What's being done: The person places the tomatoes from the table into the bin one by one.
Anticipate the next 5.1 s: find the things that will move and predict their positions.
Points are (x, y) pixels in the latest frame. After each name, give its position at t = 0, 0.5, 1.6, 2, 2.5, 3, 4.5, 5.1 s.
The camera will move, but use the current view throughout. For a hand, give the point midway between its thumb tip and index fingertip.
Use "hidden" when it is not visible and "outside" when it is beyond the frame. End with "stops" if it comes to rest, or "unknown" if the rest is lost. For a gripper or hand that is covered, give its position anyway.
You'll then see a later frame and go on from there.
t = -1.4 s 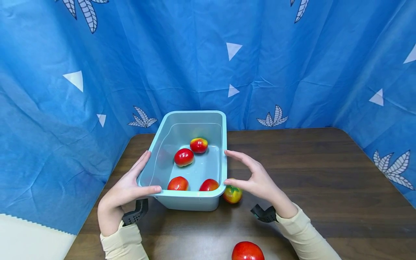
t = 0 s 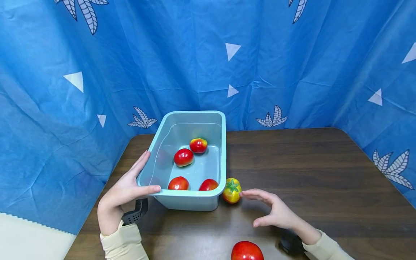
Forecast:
large red tomato: (247, 252) (247, 252) (247, 252) (247, 252) (246, 228) (246, 208) (216, 157) (187, 187)
right hand: (249, 208) (248, 231) (248, 254) (248, 250) (249, 223) (250, 202) (224, 156) (216, 160)

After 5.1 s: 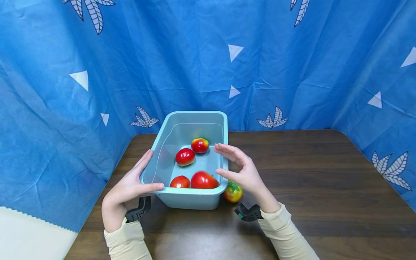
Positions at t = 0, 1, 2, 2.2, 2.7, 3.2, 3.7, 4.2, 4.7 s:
yellow-red tomato with green stem: (233, 191) (233, 191) (233, 191) (233, 191) (233, 189) (234, 187) (238, 178) (243, 173) (248, 166)
right hand: (218, 158) (230, 158) (235, 172) (232, 180) (229, 189) (230, 188) (235, 178) (241, 172) (248, 164)

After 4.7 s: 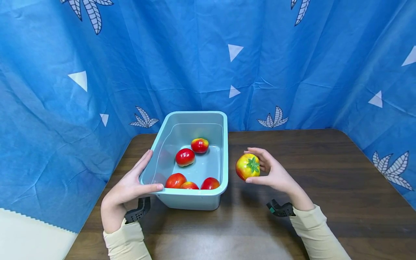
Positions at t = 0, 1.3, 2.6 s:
yellow-red tomato with green stem: (248, 167) (235, 154) (182, 167)
right hand: (248, 164) (237, 151) (215, 158)

